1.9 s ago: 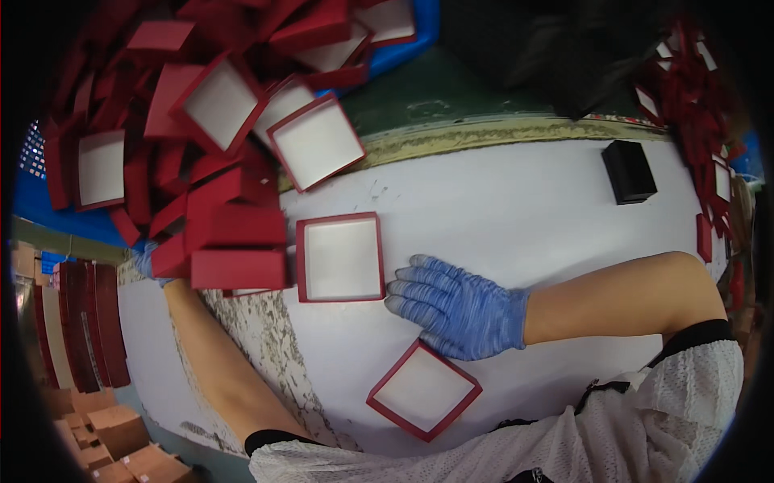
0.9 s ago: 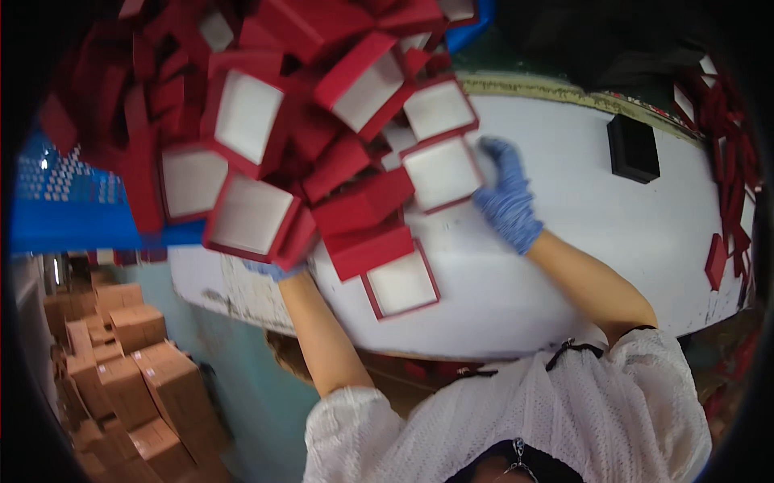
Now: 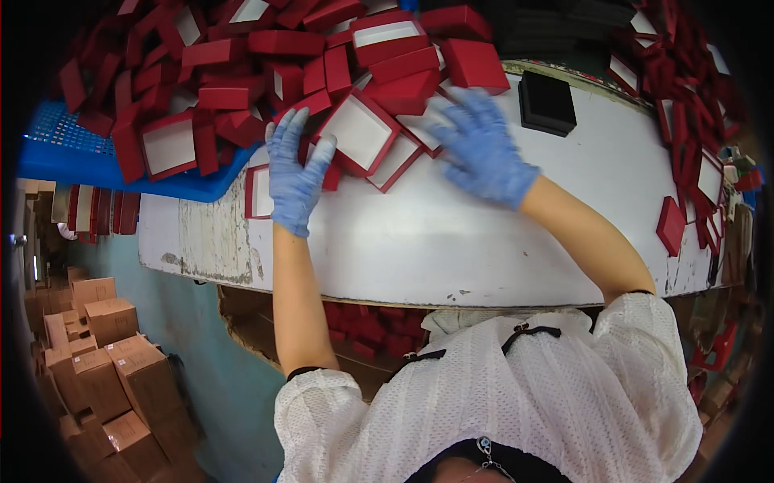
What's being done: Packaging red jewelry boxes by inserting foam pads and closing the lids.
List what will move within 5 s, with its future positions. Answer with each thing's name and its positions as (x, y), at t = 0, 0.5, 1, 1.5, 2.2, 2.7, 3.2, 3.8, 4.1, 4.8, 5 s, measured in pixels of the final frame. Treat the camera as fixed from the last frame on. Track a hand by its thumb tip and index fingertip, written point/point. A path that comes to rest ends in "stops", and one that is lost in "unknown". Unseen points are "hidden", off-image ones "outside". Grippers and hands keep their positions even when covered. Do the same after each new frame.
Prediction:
red box base with white lining: (359, 130) (406, 167) (512, 219) (506, 228) (486, 231) (524, 225) hidden hidden hidden hidden hidden
black foam pad: (548, 99) (551, 81) (518, 233) (493, 227) (471, 234) (515, 221) hidden hidden hidden hidden hidden
red box lid with gold lettering: hidden hidden hidden hidden (624, 240) (654, 199) (537, 248) (278, 261) stops
red box base with white lining: hidden hidden (389, 153) (389, 153) (389, 153) (389, 153) (389, 153) (394, 154) (449, 210) (473, 250) (524, 258)
black foam pad: hidden (542, 124) (542, 124) (542, 124) (542, 124) (542, 124) (542, 124) (532, 113) (539, 167) (474, 249) (523, 258)
red box lid with gold lettering: hidden hidden hidden hidden hidden hidden hidden hidden hidden (617, 184) (533, 205)
bunch of red box bases: (375, 91) (399, 62) (399, 62) (399, 62) (399, 62) (399, 62) (399, 62) (399, 62) (399, 62) hidden hidden
bunch of red box lids: hidden hidden (708, 181) (677, 151) (610, 128) (610, 128) (610, 128) (610, 128) (610, 128) hidden hidden
left hand: (335, 143)/(304, 113) (428, 207)/(386, 182) (512, 271)/(524, 226) (489, 274)/(510, 254) (487, 273)/(497, 247) (513, 261)/(526, 205) (530, 281)/(564, 215) (401, 197)/(365, 152) (449, 247)/(419, 194) (461, 290)/(477, 243) (496, 290)/(497, 223)
right hand: (451, 156)/(430, 116) (557, 114)/(553, 98) (552, 256)/(546, 231) (696, 183)/(692, 178) (613, 307)/(622, 257) (632, 214)/(636, 186) (548, 259)/(568, 209) (531, 133)/(525, 113) (543, 196)/(534, 179) (589, 165)/(577, 146) (520, 173)/(508, 165)

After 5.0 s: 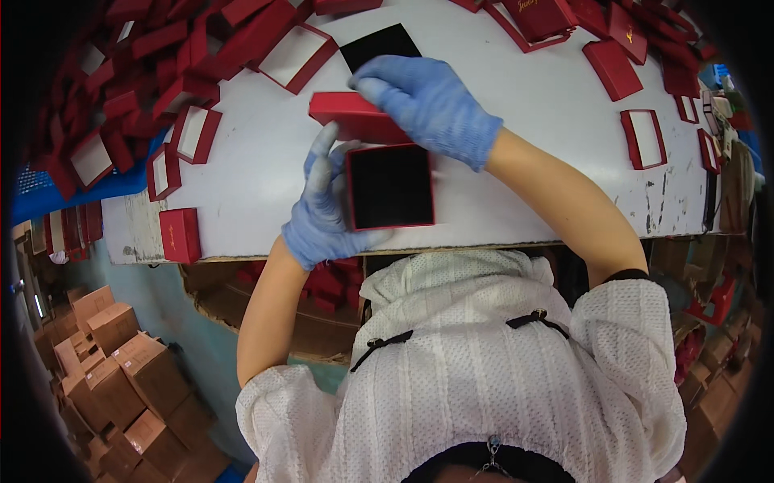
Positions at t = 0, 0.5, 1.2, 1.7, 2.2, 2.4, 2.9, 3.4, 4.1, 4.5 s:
red box lid with gold lettering: (357, 115) (389, 191) (182, 233) stops
red box base with white lining: (296, 57) (296, 57) (288, 67) (342, 144) hidden hidden hidden hidden hidden hidden
black foam pad: (379, 48) (379, 48) (350, 59) (340, 141) hidden hidden hidden hidden hidden hidden
red box lid with gold lettering: hidden (470, 16) (470, 16) (466, 23) (373, 138) (371, 146) (192, 209) hidden hidden hidden
red box base with white lining: hidden hidden hidden hidden hidden hidden hidden hidden (372, 150) (361, 134)
black foam pad: hidden hidden hidden hidden hidden hidden hidden hidden outside (405, 138)
stack of black foam pads: hidden hidden hidden hidden hidden hidden hidden outside (386, 24) (386, 24)
red box base with white lining: hidden hidden hidden hidden outside outside outside (367, 4) (241, 153) (241, 153)
left hand: (390, 231)/(328, 150) (392, 233)/(333, 136) (309, 107)/(275, 72) (362, 198)/(367, 147) (377, 192)/(336, 104) (378, 200)/(370, 123) (257, 229)/(198, 189) (358, 19)/outside (387, 199)/(310, 129) (422, 198)/(395, 124)
right hand: (366, 84)/(365, 81) (371, 170)/(371, 132) (391, 83)/(377, 66) (450, 96)/(448, 70) (372, 112)/(370, 93) (373, 170)/(372, 103) outside outside (417, 13)/outside (434, 163)/(417, 149)

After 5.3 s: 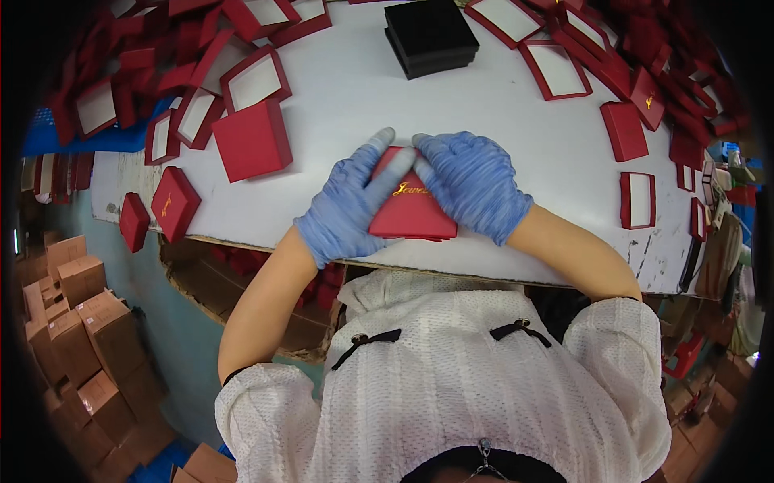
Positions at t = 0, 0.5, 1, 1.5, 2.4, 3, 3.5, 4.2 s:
red box base with white lining: (252, 141) (252, 141) (358, 194) (370, 199) hidden hidden hidden hidden
black foam pad: (431, 29) (425, 27) (379, 188) (369, 199) hidden hidden hidden hidden
red box lid with gold lettering: (554, 69) (554, 69) (554, 69) (542, 81) (226, 243) hidden hidden hidden
red box base with white lining: (255, 81) (255, 81) (255, 81) (255, 81) (248, 87) (351, 176) (385, 211) hidden
black foam pad: hidden hidden (432, 35) (432, 35) (415, 31) (354, 173) (386, 208) hidden
red box lid with gold lettering: hidden hidden (496, 16) (496, 16) (496, 16) (496, 16) (385, 152) (214, 235)
left hand: (406, 237)/(406, 144) (285, 216)/(284, 114) (390, 238)/(335, 150) (368, 252)/(385, 204) (254, 144)/(241, 86) (364, 234)/(375, 180) (381, 224)/(337, 128) (262, 138)/(221, 76)
right hand: (418, 166)/(424, 146) (444, 49)/(438, 20) (409, 221)/(384, 210) (538, 95)/(544, 81) (441, 34)/(435, 16) (466, 64)/(463, 50) (408, 113)/(407, 104) (435, 64)/(430, 42)

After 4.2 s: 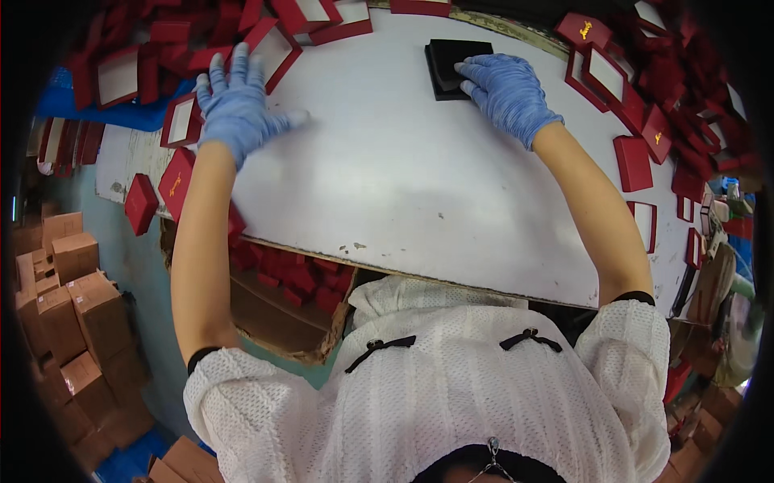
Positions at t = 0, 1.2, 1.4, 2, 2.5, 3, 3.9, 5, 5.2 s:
red box base with white lining: (269, 54) (408, 192) hidden hidden hidden hidden hidden hidden hidden
black foam pad: (460, 63) (403, 200) hidden hidden hidden hidden hidden hidden hidden
red box lid with gold lettering: (605, 75) (452, 146) (409, 182) (236, 198) (236, 198) (236, 198) hidden hidden hidden
red box base with white lining: (240, 97) (240, 97) (240, 97) (231, 94) (421, 142) (404, 165) hidden hidden hidden
black foam pad: hidden (457, 82) (457, 82) (453, 78) (414, 155) (404, 169) hidden hidden hidden
red box lid with gold lettering: hidden (582, 76) (582, 76) (582, 76) (582, 76) (479, 88) (200, 215) stops
red box base with white lining: hidden hidden hidden hidden (251, 68) (251, 68) (251, 68) (468, 165) (441, 165)
black foam pad: hidden hidden hidden hidden hidden hidden hidden (465, 170) (442, 166)
stack of black foam pads: hidden hidden hidden hidden hidden hidden outside (502, 39) (502, 39)
left hand: (296, 131)/(264, 62) (392, 233)/(410, 187) (405, 236)/(394, 147) (266, 135)/(238, 96) (414, 214)/(398, 130) (387, 221)/(396, 152) (303, 133)/(263, 66) (456, 221)/(464, 143) (432, 223)/(455, 187)
right hand: (472, 85)/(469, 63) (467, 121)/(467, 100) (408, 167)/(433, 142) (457, 101)/(462, 75) (415, 201)/(405, 187) (508, 68)/(504, 63) (506, 18)/outside (493, 205)/(483, 178) (607, 165)/(646, 146)

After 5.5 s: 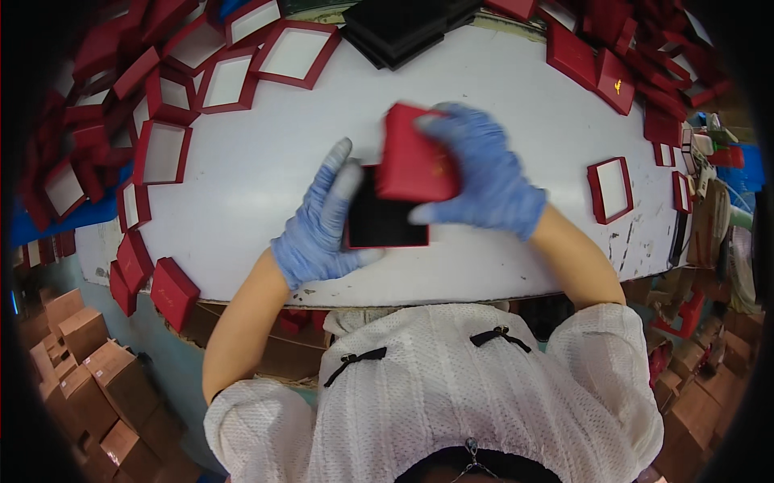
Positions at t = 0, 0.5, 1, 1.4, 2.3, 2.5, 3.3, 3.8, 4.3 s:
red box lid with gold lettering: (415, 155) (296, 229) (189, 256) stops
red box base with white lining: (295, 53) (295, 53) (324, 126) (333, 169) hidden hidden hidden hidden hidden
black foam pad: hidden hidden (377, 100) (336, 165) hidden hidden hidden hidden hidden
red box lid with gold lettering: (572, 54) (572, 54) (572, 54) (554, 36) (385, 236) (290, 269) (226, 275) stops
red box base with white lining: (227, 80) (227, 80) (247, 97) (266, 166) (270, 172) (270, 172) (368, 177) (386, 195) hidden
red box lid with gold lettering: (614, 81) (614, 81) (614, 81) (614, 81) (614, 81) (614, 81) (614, 81) (598, 97) (384, 207)
left hand: (380, 252)/(378, 172) (320, 267)/(300, 176) (351, 163)/(309, 105) (345, 230)/(350, 177) (377, 273)/(378, 201) (315, 308)/(275, 227) (398, 248)/(347, 168) (379, 243)/(397, 191) (376, 238)/(369, 157)
right hand: (426, 215)/(431, 123) (420, 89)/(400, 45) (428, 119)/(396, 104) (529, 57)/(548, 29) (411, 268)/(372, 234) (417, 74)/(397, 36) (413, 241)/(393, 231) (581, 121)/(607, 83) (402, 231)/(392, 155)

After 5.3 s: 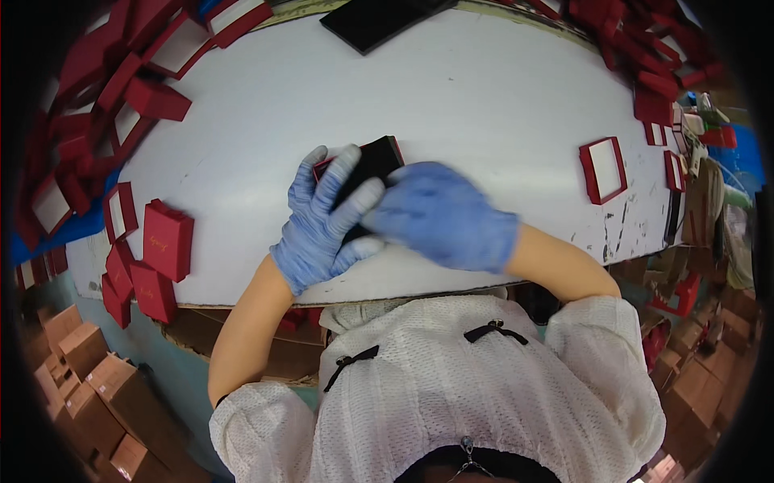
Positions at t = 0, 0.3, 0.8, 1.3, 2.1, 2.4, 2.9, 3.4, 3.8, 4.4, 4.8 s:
black foam pad: (366, 175) (356, 189) hidden hidden hidden hidden hidden hidden hidden hidden hidden
red box lid with gold lettering: (602, 169) (597, 165) (373, 201) (182, 228) (182, 248) stops
red box base with white lining: hidden hidden hidden hidden hidden (338, 196) (348, 173) hidden hidden hidden hidden
black foam pad: (369, 22) (369, 22) (369, 22) (368, 23) (356, 165) (335, 187) (352, 167) hidden hidden hidden hidden
red box lid with gold lettering: outside outside outside outside outside outside (469, 96) (373, 189) (224, 193) (197, 210) (197, 210)
red box base with white lining: hidden hidden hidden hidden outside outside outside outside outside (332, 90) (317, 147)
stack of black foam pads: hidden hidden hidden hidden outside outside outside outside outside outside (431, 28)
left hand: (377, 239)/(361, 176) (356, 241)/(377, 198) (377, 234)/(365, 147) (214, 226)/(155, 162) (372, 226)/(361, 156) (346, 249)/(362, 203) (359, 227)/(347, 166) (354, 236)/(344, 159) (245, 157)/(205, 97) (324, 146)/(316, 89) (328, 202)/(297, 134)
right hand: (410, 223)/(393, 208) (579, 189)/(587, 176) (379, 159)/(370, 137) (403, 36)/(386, 13) (408, 171)/(394, 152) (493, 3)/outside (479, 145)/(492, 59) (415, 192)/(381, 124) outside outside (497, 154)/(487, 145)

